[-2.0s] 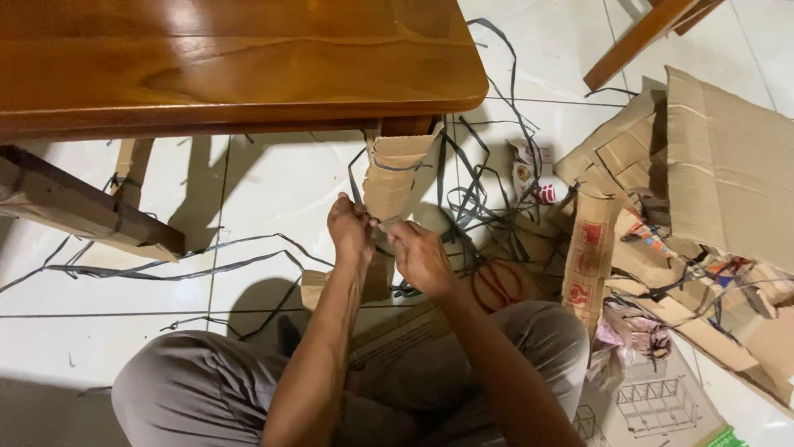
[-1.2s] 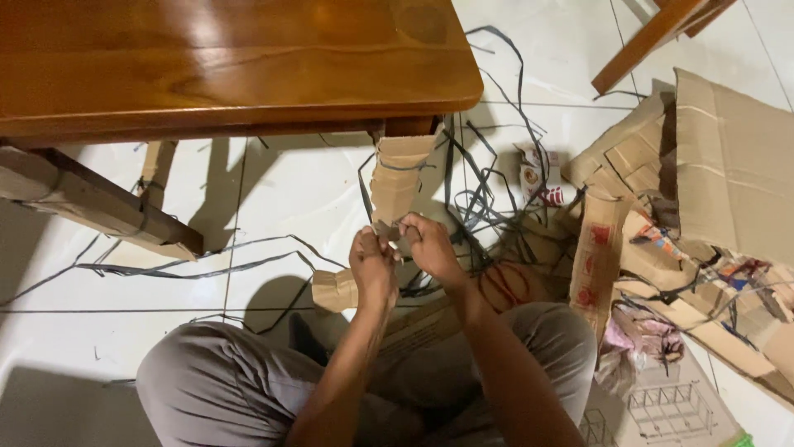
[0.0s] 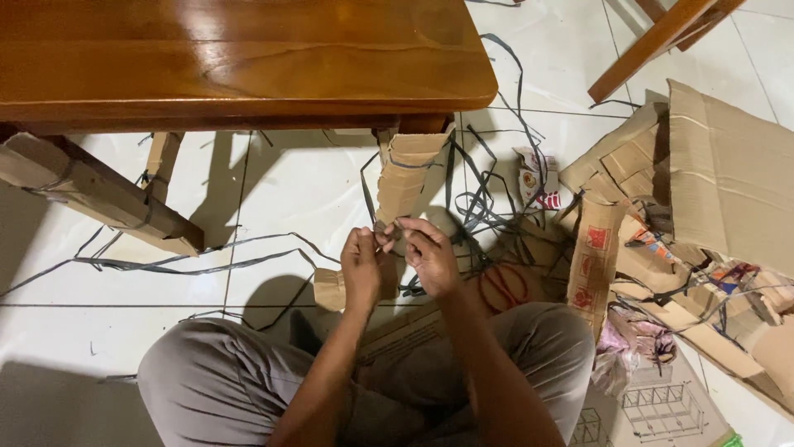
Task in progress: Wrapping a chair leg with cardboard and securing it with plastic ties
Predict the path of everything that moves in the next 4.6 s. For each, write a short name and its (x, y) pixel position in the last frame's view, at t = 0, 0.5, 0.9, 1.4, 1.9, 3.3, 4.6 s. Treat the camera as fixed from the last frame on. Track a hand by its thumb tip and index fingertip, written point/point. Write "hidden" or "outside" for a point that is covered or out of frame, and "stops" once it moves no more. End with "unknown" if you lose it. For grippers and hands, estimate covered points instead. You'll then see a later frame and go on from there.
left hand: (361, 227)/(374, 242) (378, 229)/(388, 244) (388, 221)/(390, 225) (390, 221)/(391, 223) (392, 219)/(393, 227) (384, 224)/(390, 224) (381, 214)/(383, 217)
right hand: (406, 233)/(400, 221) (395, 232)/(389, 226) (400, 227)/(397, 227) (399, 229)/(396, 226) (402, 223)/(399, 220) (399, 227)/(394, 223) (404, 242)/(393, 244)

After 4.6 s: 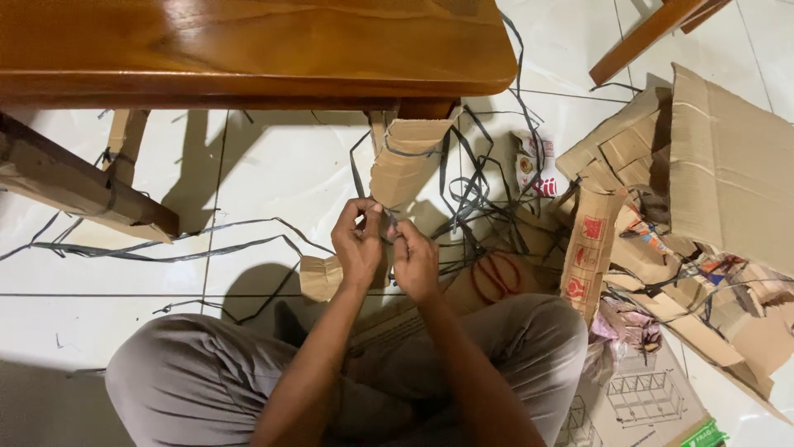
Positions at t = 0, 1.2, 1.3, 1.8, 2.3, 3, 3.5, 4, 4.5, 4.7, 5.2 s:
wooden chair with cardboard-wrapped legs: (254, 62) (254, 62) (254, 62) (254, 62) (190, 41) (207, 26) (201, 36) (245, 43) (209, 0) outside (231, 23)
short black plastic tie: (388, 216) (392, 214) (390, 213) (392, 214) (393, 208) (392, 194) (379, 217) hidden hidden hidden hidden
left hand: (376, 205)/(378, 208) (391, 231)/(375, 199) (392, 232)/(374, 199) (390, 237)/(373, 203) (373, 254)/(367, 233) (348, 271)/(349, 260) (361, 258)/(340, 229) (394, 231)/(336, 202) (389, 227)/(334, 200) (382, 229)/(322, 204) (371, 228)/(338, 208)
right hand: (400, 235)/(388, 238) (379, 223)/(395, 198) (379, 225)/(392, 195) (380, 223)/(398, 194) (377, 215)/(398, 193) (376, 207)/(405, 180) (366, 231)/(389, 203) (371, 266)/(369, 236) (383, 201)/(386, 194) (390, 179)/(388, 160) (373, 146)/(371, 138)

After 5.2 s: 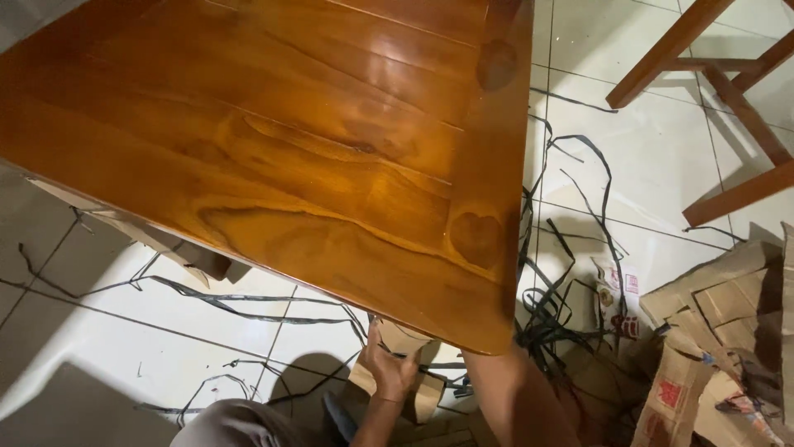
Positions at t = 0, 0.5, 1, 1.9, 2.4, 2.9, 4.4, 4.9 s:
wooden chair with cardboard-wrapped legs: (323, 155) (357, 139) (407, 107) (417, 99) (378, 105) (322, 113) stops
left hand: (417, 341)/(387, 316) (377, 319)/(391, 311) (401, 332)/(366, 292) (399, 333)/(360, 292) (387, 320)/(343, 302) (418, 354)/(383, 341) (530, 362)/(532, 358) (521, 363)/(528, 350)
right hand: (433, 248)/(433, 238) (448, 243)/(444, 239) (456, 244)/(447, 243) (454, 268)/(452, 265) (442, 315)/(438, 313) (526, 331)/(531, 318) (577, 301)/(567, 301) (631, 268)/(634, 257)

